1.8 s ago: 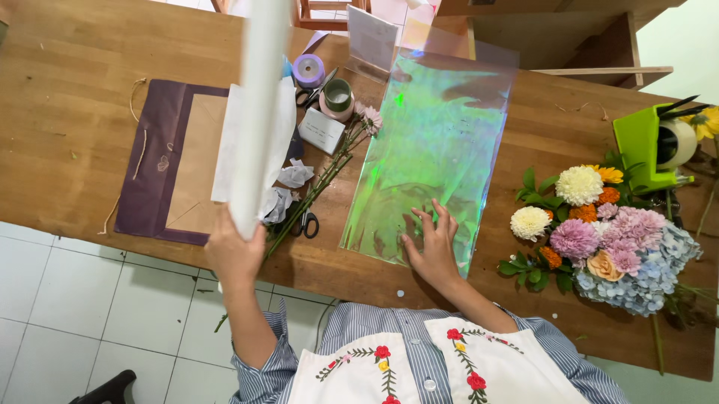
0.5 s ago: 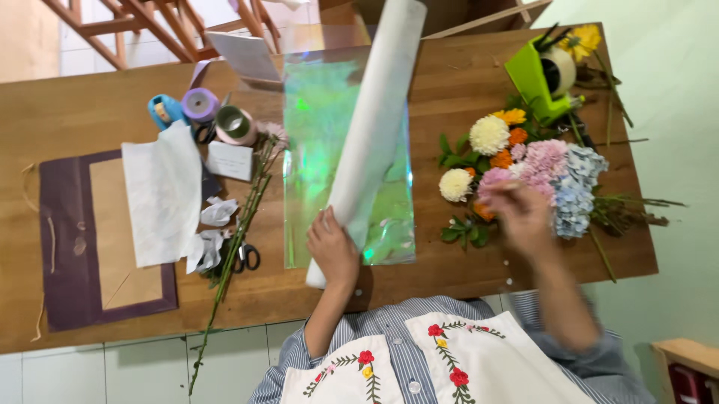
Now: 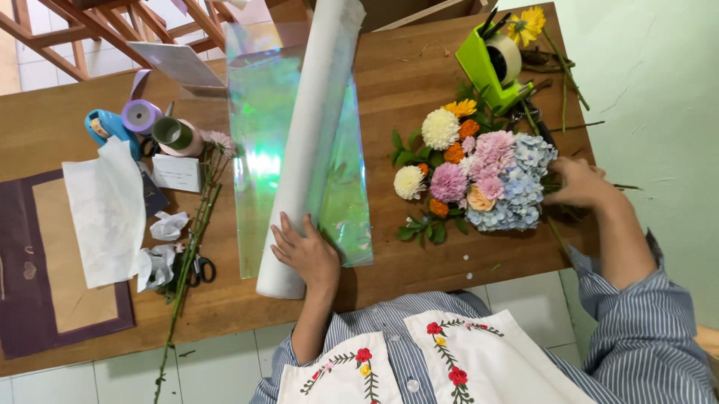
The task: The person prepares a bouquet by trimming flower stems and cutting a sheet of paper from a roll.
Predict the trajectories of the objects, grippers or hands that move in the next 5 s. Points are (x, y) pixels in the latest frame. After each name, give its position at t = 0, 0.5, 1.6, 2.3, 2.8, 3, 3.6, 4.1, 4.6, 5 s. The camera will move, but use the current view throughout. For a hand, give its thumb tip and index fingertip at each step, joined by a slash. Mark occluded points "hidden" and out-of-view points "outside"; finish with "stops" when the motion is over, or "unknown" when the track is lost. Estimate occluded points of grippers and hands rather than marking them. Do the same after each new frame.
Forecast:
white paper roll: (311, 137) (313, 138) (308, 110) (246, 124) (300, 117) (326, 118) (385, 136) (381, 138) (380, 141) (414, 150)
mixed flower bouquet: (490, 177) (485, 181) (479, 162) (326, 104) (270, 130) (283, 135) stops
left hand: (313, 244)/(308, 219) (310, 238)/(298, 218) (306, 229)/(285, 224) (272, 233)/(249, 223) (312, 235)/(296, 227) (330, 232)/(314, 226) (355, 234)/(342, 214) (370, 242)/(363, 225) (388, 258)/(363, 215) (375, 276)/(361, 239)
right hand: (543, 203)/(548, 168) (535, 204)/(520, 170) (527, 191)/(513, 165) (307, 147)/(316, 142) (306, 162)/(308, 156) (347, 166)/(349, 166) (384, 178)/(398, 154) (384, 180)/(405, 159) (411, 184)/(414, 175) (496, 131)/(527, 114)

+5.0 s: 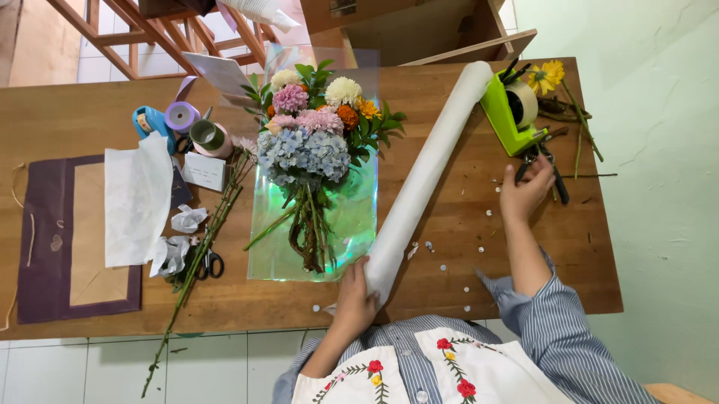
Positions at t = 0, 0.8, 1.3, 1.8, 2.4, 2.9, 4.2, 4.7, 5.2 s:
white paper roll: (427, 177) (443, 129) (421, 141) (428, 154) (395, 160) (395, 160) (422, 153) (425, 150) (424, 140)
small black-handled scissors: (208, 259) (208, 259) (208, 259) (208, 259) (208, 262) (290, 267) (493, 214) stops
black pruning shears: (539, 163) (539, 163) (539, 163) (539, 163) (539, 163) (539, 163) (539, 163) (539, 163) (533, 201)
left hand: (376, 294)/(367, 256) (415, 242)/(422, 201) (441, 235)/(428, 202) (392, 244)/(397, 228) (223, 268)/(220, 262) (275, 272)/(280, 258) (453, 265)/(422, 235) (427, 265)/(403, 239) (419, 257)/(398, 225)
right hand: (509, 169)/(540, 157) (516, 182)/(552, 166) (491, 181)/(494, 172) (423, 223)/(426, 204) (293, 295)/(288, 288) (309, 265)/(303, 258) (432, 215)/(435, 208) (524, 176)/(570, 164) (535, 187)/(543, 193)

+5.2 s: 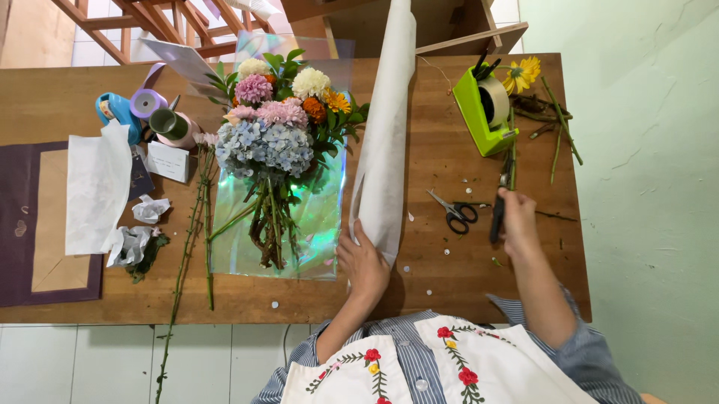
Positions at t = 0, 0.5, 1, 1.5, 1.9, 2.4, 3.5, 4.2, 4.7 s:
black pruning shears: (501, 202) (432, 233) (411, 234) (400, 228) (403, 220) stops
bunch of cut green stems: (544, 112) (544, 112) (544, 112) (544, 112) (544, 112) (544, 112) (530, 174) (504, 183) (494, 182)
left hand: (376, 256)/(355, 222) (432, 227)/(427, 229) (415, 274)/(399, 237) (406, 271)/(382, 227) (408, 271)/(385, 228) (412, 265)/(389, 221) stops
right hand: (501, 188)/(511, 194) (427, 224)/(443, 216) (479, 171)/(508, 173) (509, 187)/(510, 183) (488, 211)/(502, 211) (436, 190)/(450, 196) (524, 185)/(537, 190) (498, 194)/(510, 198) (491, 171)/(499, 183)

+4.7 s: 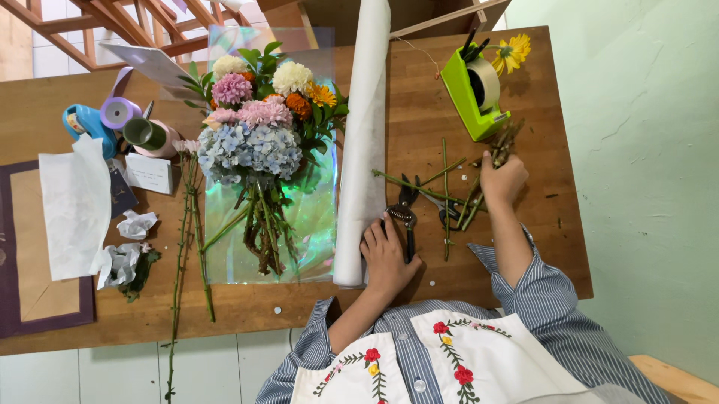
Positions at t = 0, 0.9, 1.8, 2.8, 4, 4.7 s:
white paper roll: (363, 137) (363, 137) (350, 137) (343, 143) (317, 145) (317, 145)
bunch of cut green stems: (492, 166) (444, 174) (433, 178) (402, 158) (241, 240) (184, 273)
left hand: (414, 262)/(385, 215) (412, 252)/(388, 216) (373, 255)/(368, 234) (363, 249)/(358, 229) (233, 230)/(257, 226) (214, 240)/(184, 220)
right hand: (488, 155)/(497, 167) (428, 171)/(461, 168) (420, 166)/(427, 151) (404, 171)/(408, 147) (249, 268)/(217, 236) (245, 271)/(226, 255)

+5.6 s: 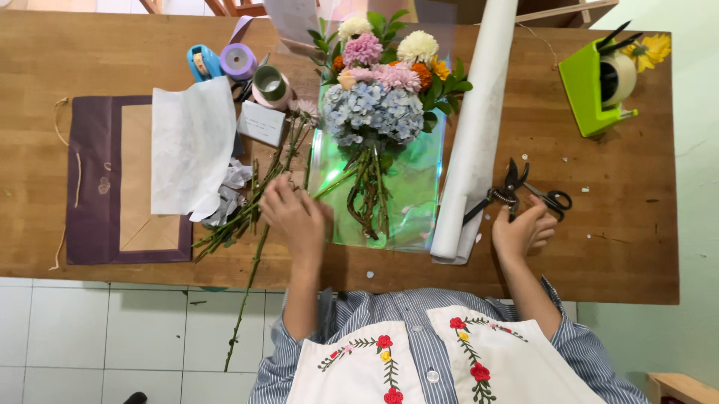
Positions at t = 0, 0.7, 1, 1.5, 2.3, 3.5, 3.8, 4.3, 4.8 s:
black pruning shears: (504, 195) (504, 195) (507, 198) (502, 191) (477, 197) (471, 196) (463, 198) (472, 208) (455, 211)
left hand: (302, 195)/(290, 175) (470, 233)/(466, 220) (475, 231)/(472, 221) (483, 216)/(473, 202) (452, 201)/(453, 204) (477, 203)/(473, 207) (456, 203)/(471, 218) (456, 209)/(480, 232) (452, 222)/(460, 239)
right hand: (504, 210)/(531, 202) (539, 216)/(566, 199) (511, 219)/(523, 218) (511, 214)/(515, 211) (486, 202)/(477, 209) (471, 216)/(471, 199) (459, 214)/(463, 213) (468, 210)/(483, 196) (467, 215)/(470, 206)

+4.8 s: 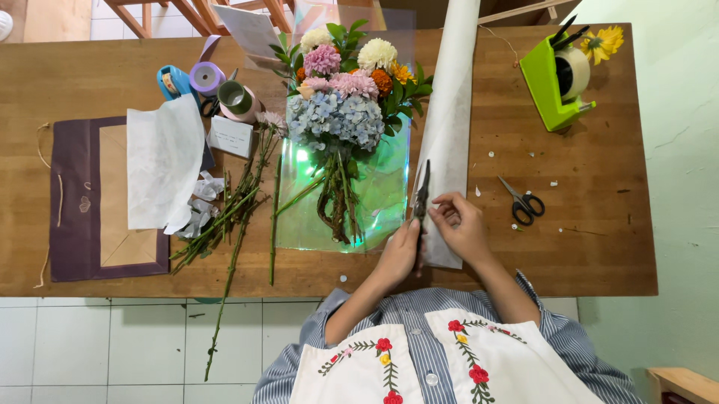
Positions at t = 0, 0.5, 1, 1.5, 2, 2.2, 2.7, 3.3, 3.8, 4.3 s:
white paper roll: (448, 123) (448, 123) (448, 123) (448, 123) (450, 119) (450, 118) (446, 108) (446, 106) (476, 115) (484, 155)
black pruning shears: (420, 208) (267, 227) (232, 213) stops
lime green tape dispenser: (555, 83) (555, 83) (555, 83) (555, 83) (555, 83) (558, 82) (616, 53) (626, 46) stops
long-stemmed pale pink flower: (240, 239) (240, 239) (200, 225) stops
yellow flowers: (601, 44) (601, 44) (601, 44) (601, 44) (601, 44) (601, 44) (674, 8) (682, 3) stops
left hand: (417, 219)/(428, 235) (274, 245)/(254, 244) (239, 230)/(217, 226) (270, 223)/(258, 214) (452, 226)/(433, 198) (447, 221)/(424, 197) (442, 212)/(420, 196) (444, 210)/(420, 189) (444, 248)/(423, 226) (421, 267)/(412, 243)
right hand: (432, 210)/(435, 202) (392, 216)/(390, 212) (386, 217)/(383, 212) (498, 201)/(505, 193) (539, 149)/(572, 141) (558, 117)/(592, 106) (615, 89)/(667, 71) (514, 75)/(514, 65) (512, 162)/(507, 154) (516, 178)/(510, 174)

